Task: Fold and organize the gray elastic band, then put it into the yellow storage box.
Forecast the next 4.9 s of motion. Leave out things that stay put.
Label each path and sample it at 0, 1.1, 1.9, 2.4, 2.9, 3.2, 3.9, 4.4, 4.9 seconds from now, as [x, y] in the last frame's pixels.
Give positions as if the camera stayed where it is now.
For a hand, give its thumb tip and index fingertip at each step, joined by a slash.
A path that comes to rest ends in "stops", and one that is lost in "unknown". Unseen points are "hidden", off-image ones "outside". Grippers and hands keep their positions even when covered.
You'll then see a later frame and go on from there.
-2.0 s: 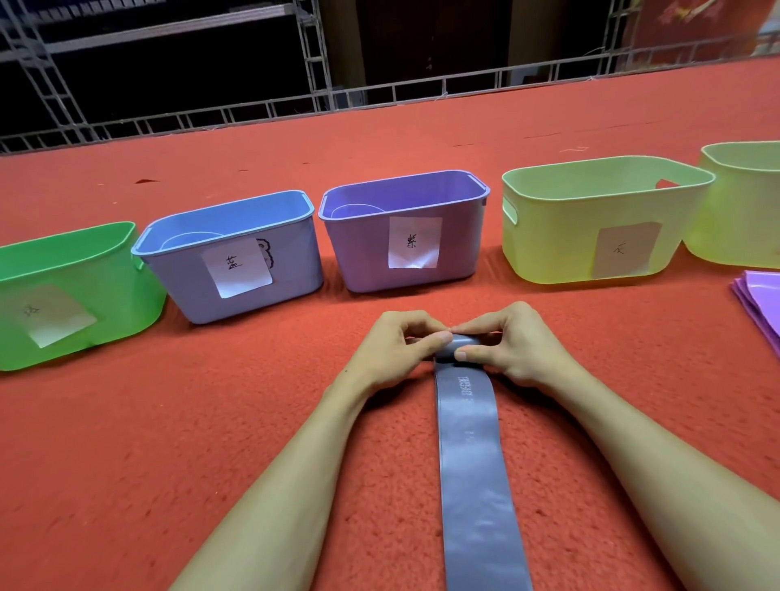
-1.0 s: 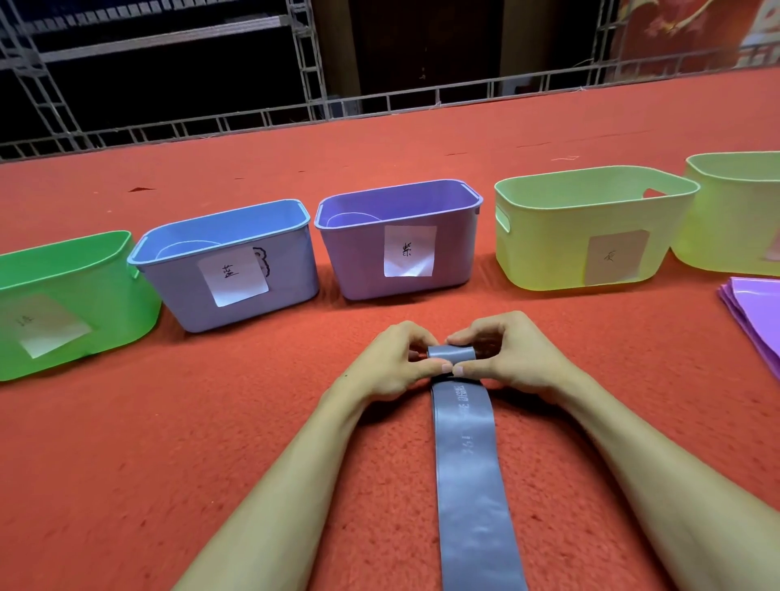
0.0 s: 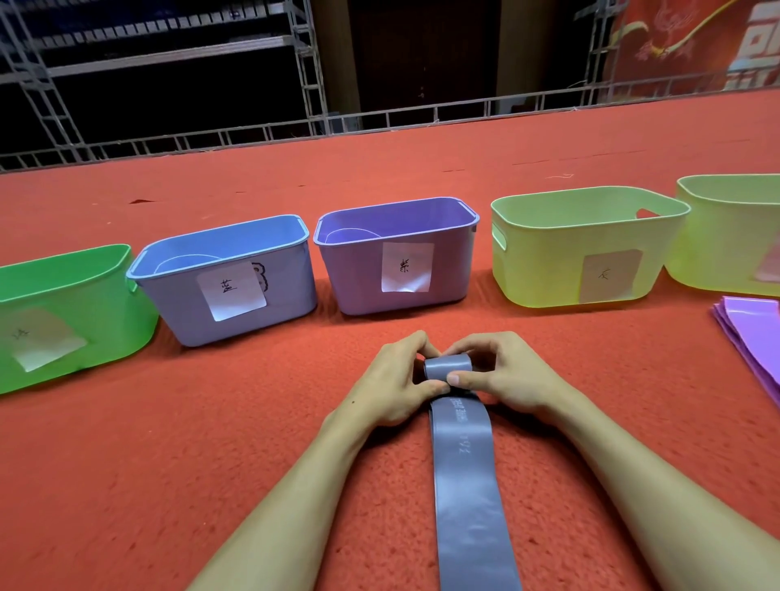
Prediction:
gray elastic band: [466, 467] [463, 458] [462, 449] [460, 443] [457, 436] [458, 425] [453, 419] [446, 410] [446, 408]
left hand: [448, 383]/[437, 362] [438, 369]/[430, 345] [438, 339]/[441, 342] [438, 347]/[441, 341] [444, 355]/[438, 333] [448, 360]/[438, 332] [448, 365]/[434, 336] [431, 330]/[424, 316] [431, 334]/[419, 309]
right hand: [447, 380]/[442, 363] [444, 354]/[432, 337] [450, 357]/[447, 326] [446, 369]/[443, 327] [451, 357]/[441, 330] [449, 342]/[434, 337] [444, 345]/[437, 333] [444, 346]/[451, 314] [437, 347]/[431, 324]

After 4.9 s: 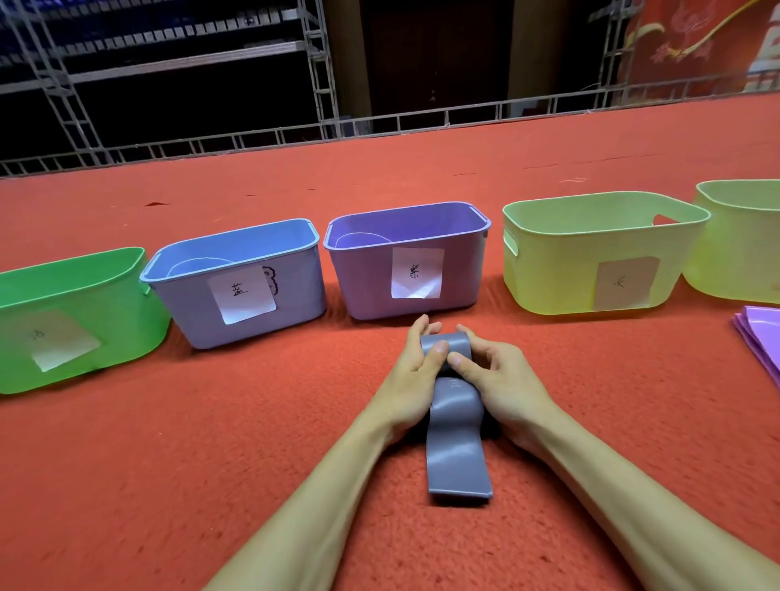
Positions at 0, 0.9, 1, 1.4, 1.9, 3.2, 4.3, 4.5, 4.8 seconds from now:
gray elastic band: [455, 417] [451, 424] [450, 422] [449, 415] [449, 413] [453, 399] [452, 390] stops
left hand: [440, 341]/[428, 315] [450, 361]/[444, 325] [450, 365]/[446, 324] [451, 373]/[450, 330] [448, 380]/[450, 334] [452, 366]/[446, 330] [460, 352]/[442, 317] [447, 350]/[435, 317] [451, 351]/[436, 312]
right hand: [446, 355]/[441, 331] [450, 376]/[450, 329] [450, 364]/[448, 325] [452, 338]/[439, 334] [448, 356]/[437, 338] [457, 344]/[445, 336] [450, 351]/[448, 323] stops

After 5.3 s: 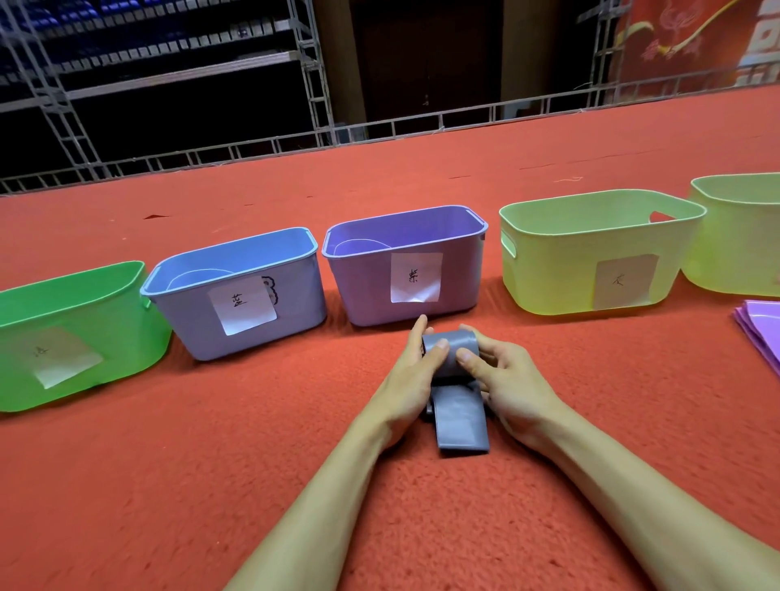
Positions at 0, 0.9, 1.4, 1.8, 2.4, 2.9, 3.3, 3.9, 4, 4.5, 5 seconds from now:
gray elastic band: [456, 390] [449, 387] [451, 382] [449, 359] [453, 368] [452, 361] [452, 360] [461, 354] [460, 353] [462, 355] [467, 362]
left hand: [460, 336]/[427, 312] [454, 346]/[426, 312] [449, 366]/[435, 329] [456, 368]/[442, 330] [448, 354]/[446, 340] [454, 366]/[437, 328] [455, 381]/[439, 331] [453, 362]/[446, 330] [458, 369]/[445, 333] [462, 382]/[443, 333] [464, 390]/[449, 337]
right hand: [454, 354]/[442, 337] [446, 358]/[459, 317] [455, 338]/[438, 328] [450, 349]/[449, 317] [451, 365]/[455, 317] [449, 347]/[446, 321] [447, 378]/[448, 332] [457, 396]/[461, 332] [462, 396]/[457, 327] [460, 373]/[453, 332] [467, 392]/[458, 338]

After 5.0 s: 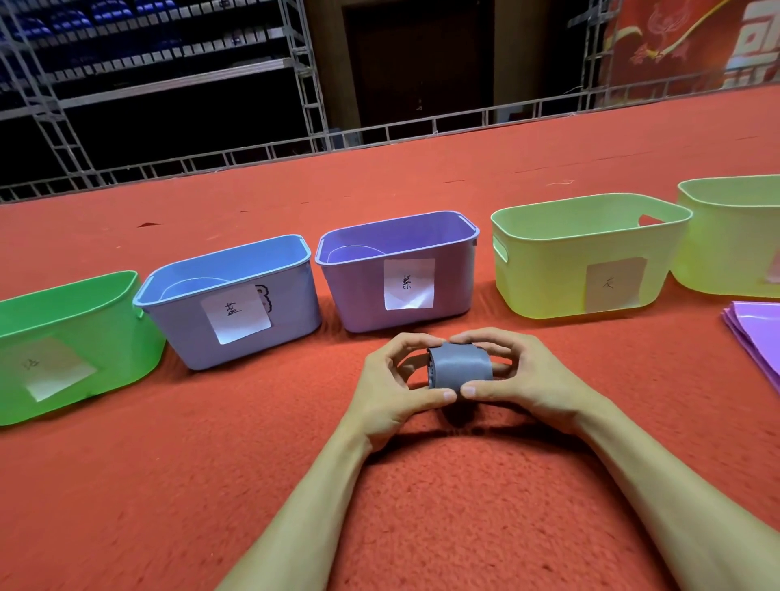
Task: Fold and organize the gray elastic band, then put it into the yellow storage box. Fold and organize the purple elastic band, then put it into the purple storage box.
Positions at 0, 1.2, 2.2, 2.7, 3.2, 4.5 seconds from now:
gray elastic band: [461, 367] [468, 386] [647, 220] [616, 186] [590, 213] hidden
left hand: [458, 395]/[442, 343] [461, 414]/[450, 363] [641, 257]/[616, 202] [603, 207]/[593, 174] [581, 234]/[578, 198] outside
right hand: [461, 397]/[451, 344] [477, 416]/[464, 363] [645, 261]/[646, 196] [623, 208]/[617, 169] [600, 237]/[591, 200] outside

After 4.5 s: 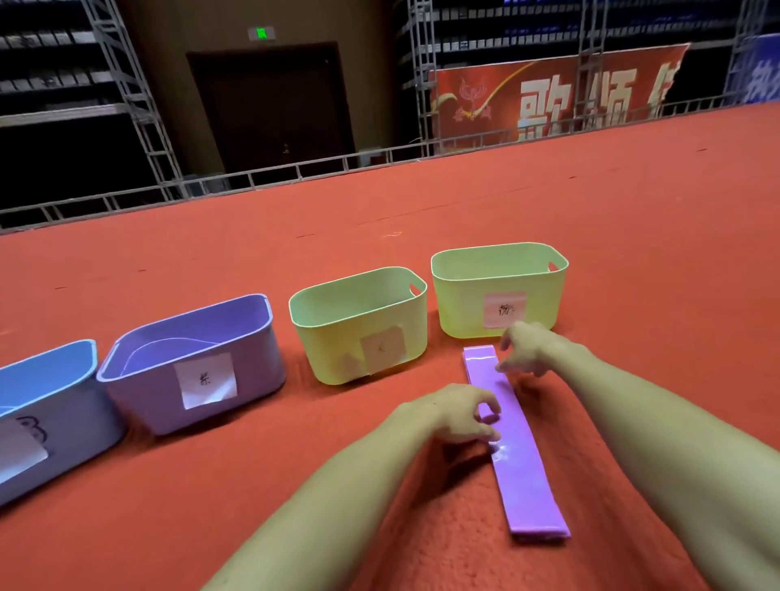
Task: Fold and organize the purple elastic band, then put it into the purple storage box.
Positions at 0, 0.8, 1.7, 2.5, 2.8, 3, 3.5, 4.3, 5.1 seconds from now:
purple elastic band: [512, 439] [514, 449] [499, 403] [294, 509] [247, 569] [248, 578] [256, 583] [269, 585] [268, 588]
left hand: [498, 431]/[496, 410] [503, 431]/[500, 414] [498, 452]/[499, 398] outside/[270, 496] outside/[210, 550] outside/[212, 562] outside/[226, 554] [225, 457]/[241, 455] [227, 462]/[228, 460]
right hand: [497, 367]/[507, 359] [479, 359]/[481, 354] [479, 305]/[476, 289] [274, 370]/[272, 355] [226, 439]/[228, 420] [228, 457]/[233, 437] [233, 470]/[241, 447] [236, 463]/[253, 456] [233, 455]/[229, 454]

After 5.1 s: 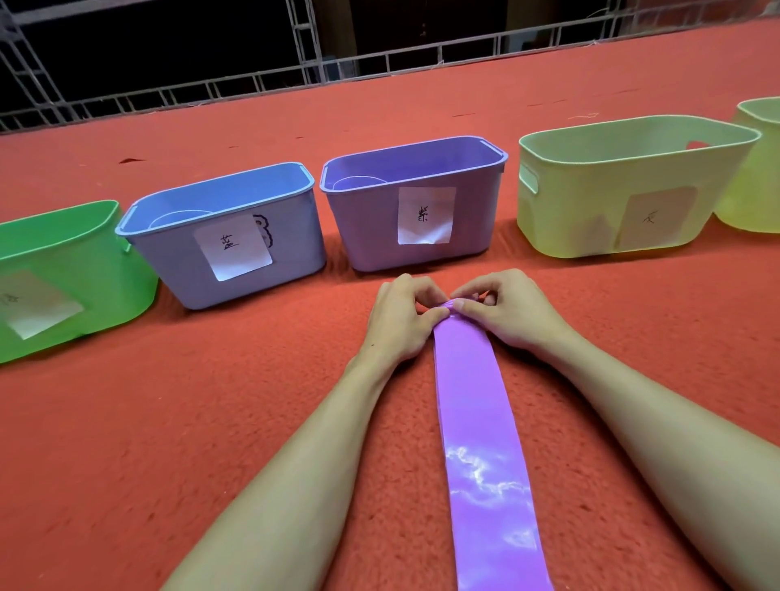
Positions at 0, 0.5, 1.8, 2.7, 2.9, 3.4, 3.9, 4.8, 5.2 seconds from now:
purple elastic band: [481, 445] [481, 448] [480, 448] [480, 456] [482, 455] [481, 458] stops
left hand: [444, 308]/[448, 305] [446, 306]/[451, 308] [457, 314]/[459, 309] [453, 329]/[454, 319] [453, 327]/[460, 315] [448, 332]/[455, 315] [448, 333]/[453, 317] [458, 330]/[455, 329] [455, 344]/[450, 333]
right hand: [454, 302]/[448, 299] [460, 316]/[454, 310] [459, 313]/[451, 311] [461, 325]/[446, 313] [460, 327]/[448, 314] [460, 335]/[455, 320] [453, 331]/[447, 314] [456, 333]/[462, 324] [457, 340]/[455, 334]

